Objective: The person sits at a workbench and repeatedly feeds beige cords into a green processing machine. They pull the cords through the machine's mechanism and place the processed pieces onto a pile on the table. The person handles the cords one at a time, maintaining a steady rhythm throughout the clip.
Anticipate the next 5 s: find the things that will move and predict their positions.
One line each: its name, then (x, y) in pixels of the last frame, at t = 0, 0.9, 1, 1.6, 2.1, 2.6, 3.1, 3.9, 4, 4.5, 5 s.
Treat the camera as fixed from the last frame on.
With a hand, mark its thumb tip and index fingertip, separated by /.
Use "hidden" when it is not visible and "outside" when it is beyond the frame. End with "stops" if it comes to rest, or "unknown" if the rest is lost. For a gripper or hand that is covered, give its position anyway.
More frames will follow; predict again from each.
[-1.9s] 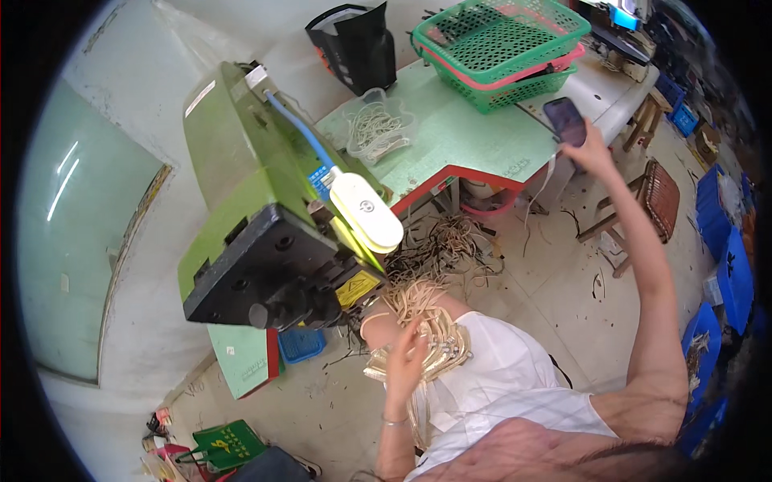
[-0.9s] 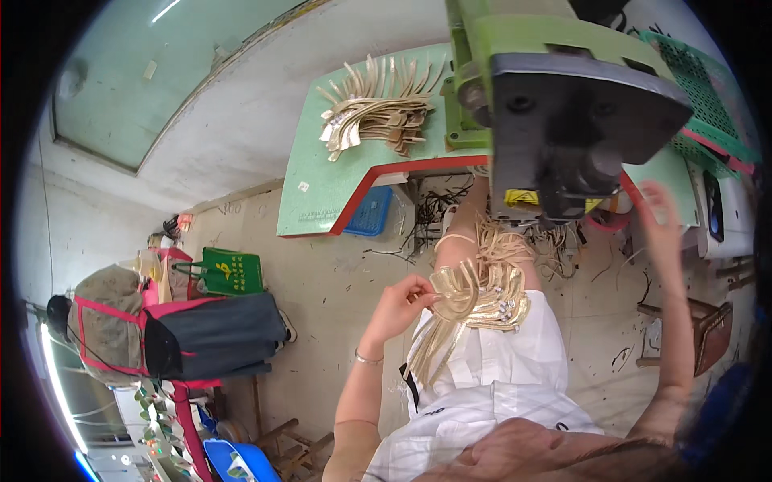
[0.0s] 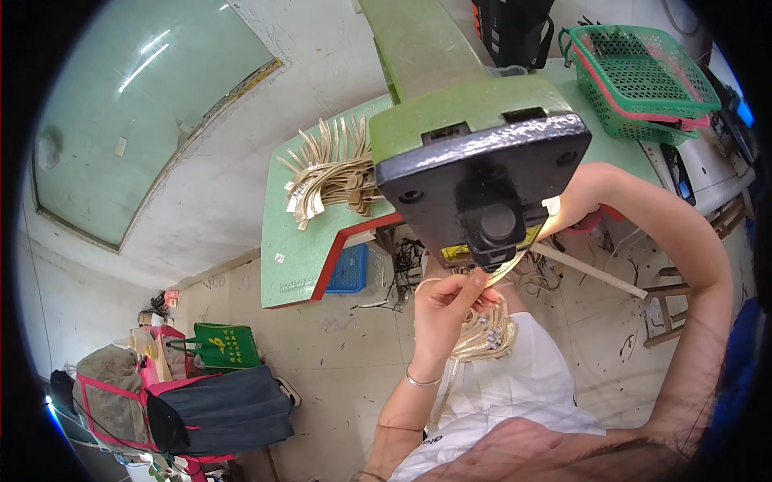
beige-gold strap piece: (509, 265) (462, 274) (457, 275) (436, 280) (511, 297) (517, 263) (471, 278) (515, 257) (516, 254) (491, 269) (457, 281)
left hand: (476, 276)/(487, 286) (516, 315)/(511, 289) (518, 279)/(519, 261) (443, 287)/(459, 294) (487, 312)/(489, 302) (487, 281)/(495, 290) (448, 300)/(461, 296) (468, 285)/(469, 287) (468, 282)/(470, 283) (453, 288)/(462, 293) (408, 311)/(418, 312)
right hand: (521, 246)/(527, 230) (512, 251)/(497, 227) (504, 266)/(481, 235) (499, 272)/(497, 248) (519, 308)/(511, 316) (540, 263)/(542, 283) (500, 272)/(501, 269) (547, 220)/(534, 248) (551, 221)/(522, 246) (531, 250)/(520, 245) (492, 271)/(492, 274)

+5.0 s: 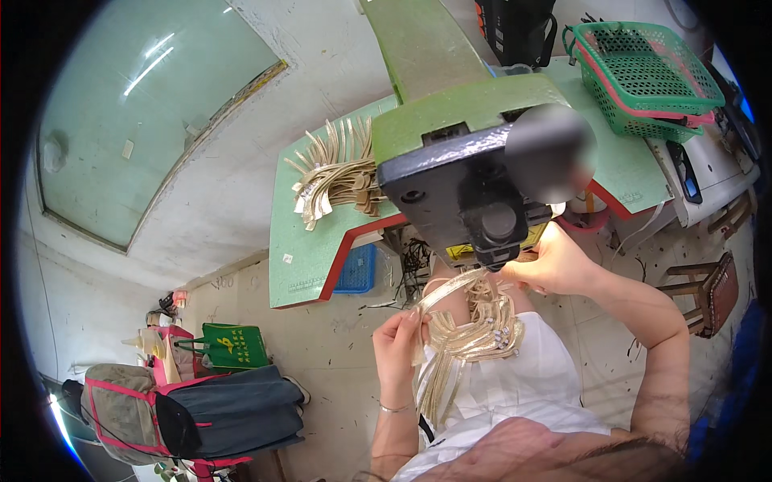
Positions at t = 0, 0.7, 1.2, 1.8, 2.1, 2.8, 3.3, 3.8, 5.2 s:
beige-gold strap piece: (463, 281) (486, 289) (337, 194) stops
beige-gold strap piece: hidden hidden hidden (456, 336) (445, 340) (516, 265) (455, 276) (445, 271) (524, 266)
left hand: (414, 311)/(424, 312) (462, 286)/(473, 297) (320, 208)/(330, 223) (402, 228)/(394, 223) (431, 328)/(425, 325) (488, 277)/(501, 293) (414, 265)/(425, 277) (452, 318)/(446, 296) (500, 287)/(504, 296)
right hand: (497, 270)/(498, 273) (516, 273)/(519, 282) (502, 286)/(503, 303) (487, 333)/(485, 328) (456, 338)/(453, 327) (531, 253)/(536, 234) (516, 254)/(504, 230) (519, 255)/(514, 230) (550, 233)/(548, 281)

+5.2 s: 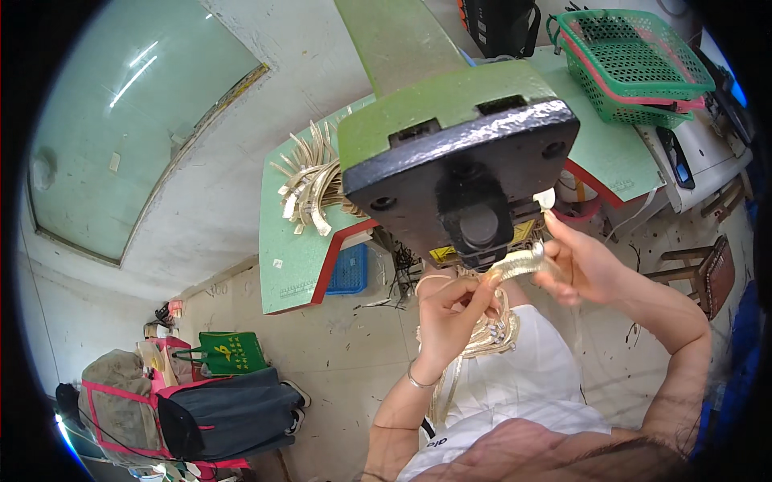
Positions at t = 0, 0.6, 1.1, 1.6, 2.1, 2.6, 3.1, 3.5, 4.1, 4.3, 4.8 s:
beige-gold strap piece: (516, 261) (485, 274) (477, 269) (513, 255) (492, 266) (451, 280) (480, 284) (421, 282) (292, 187) (318, 195) (318, 195)
left hand: (492, 283)/(497, 293) (453, 286)/(466, 295) (467, 280)/(467, 280) (463, 280)/(470, 283) (455, 283)/(463, 289) (403, 310)/(416, 313) (465, 278)/(467, 281) (397, 298)/(407, 300) (327, 166)/(313, 154) (397, 264)/(393, 253) (437, 331)/(438, 335)
right hand: (542, 227)/(541, 276) (510, 268)/(504, 273) (497, 270)/(483, 234) (545, 213)/(515, 240) (532, 245)/(523, 236) (499, 272)/(493, 265) (500, 266)/(509, 270) (478, 276)/(483, 296) (449, 340)/(451, 323) (454, 347)/(455, 331) (468, 342)/(468, 333)

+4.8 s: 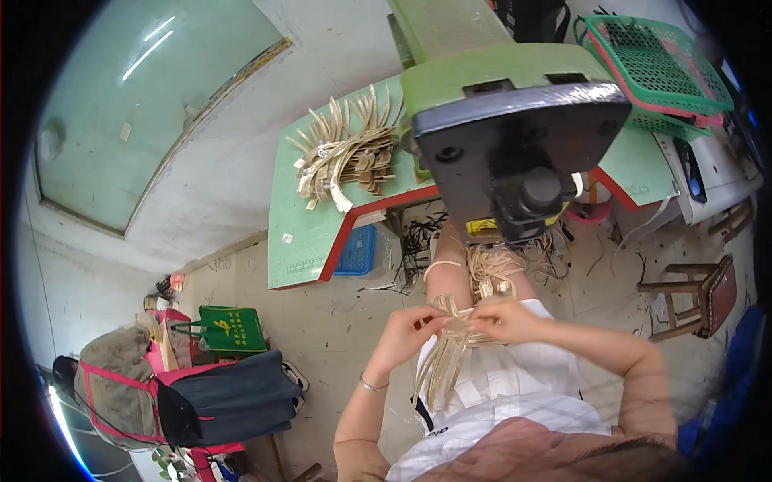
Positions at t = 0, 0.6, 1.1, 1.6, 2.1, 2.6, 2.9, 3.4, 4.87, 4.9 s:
beige-gold strap piece: (456, 325) (527, 250) (446, 252) (460, 257) (445, 259) (519, 287) (537, 249) (513, 255) (533, 238) (533, 238)
left hand: (445, 318)/(445, 322) (487, 260)/(499, 278) (401, 231)/(412, 244) (522, 266)/(529, 255) (444, 268)/(459, 274) (498, 294)/(503, 295) (503, 263)/(507, 276) (474, 268)/(487, 278) stops
right hand: (475, 331)/(474, 322) (537, 226)/(528, 209) (537, 220)/(538, 203) (516, 252)/(498, 223) (510, 255)/(506, 235) (525, 277)/(531, 308) (554, 248)/(560, 275) (536, 244)/(536, 262) (560, 223)/(543, 224) (558, 224)/(545, 227)

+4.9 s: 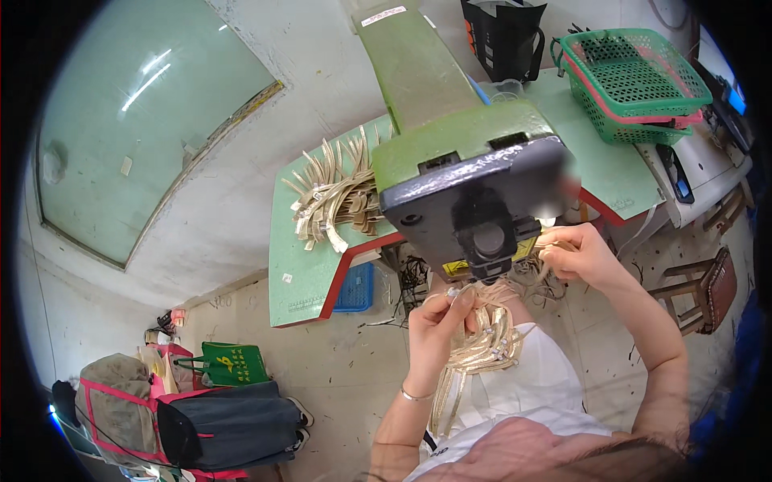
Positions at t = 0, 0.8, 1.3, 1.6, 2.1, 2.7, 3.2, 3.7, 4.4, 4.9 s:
beige-gold strap piece: (513, 266) (465, 289) (479, 298) (381, 275) (310, 207) (334, 211) stops
beige-gold strap piece: hidden hidden hidden hidden (447, 355) (498, 299) (509, 282) (509, 279) (419, 290) (427, 292)
left hand: (467, 296)/(476, 305) (436, 302)/(422, 283) (453, 305)/(463, 313) (364, 287)/(365, 274) (347, 188)/(330, 180) (483, 315)/(487, 318) (477, 297)/(490, 302) (475, 298)/(494, 301) (376, 279)/(377, 278) (505, 284)/(516, 277)
right hand: (542, 249)/(531, 253) (497, 282)/(495, 276) (505, 284)/(508, 297) (484, 303)/(484, 314) (456, 357)/(458, 346) (525, 294)/(528, 281) (520, 253)/(518, 241) (519, 252)/(515, 238) (525, 257)/(515, 236) (503, 281)/(487, 252)

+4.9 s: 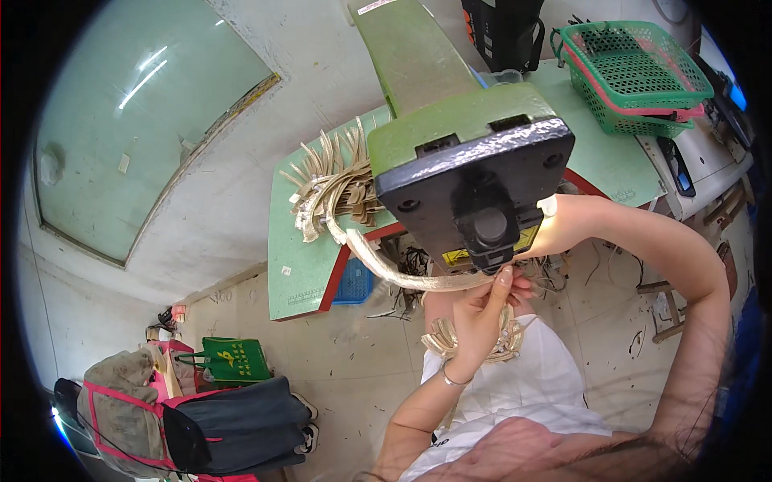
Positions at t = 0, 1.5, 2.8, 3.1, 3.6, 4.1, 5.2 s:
beige-gold strap piece: (428, 283) (501, 273) (542, 242) (494, 270) (456, 287) (486, 293) (334, 202)
left hand: (507, 276)/(519, 268) (472, 291)/(483, 295) (476, 285)/(484, 285) (454, 294)/(465, 299) (421, 310)/(427, 305) (461, 291)/(465, 300) (430, 290)/(420, 270)
right hand: (506, 273)/(489, 242) (527, 268)/(534, 287) (569, 216)/(530, 225) (531, 255)/(524, 249) (501, 276)/(496, 275) (512, 277)/(512, 285) (467, 353)/(465, 343)

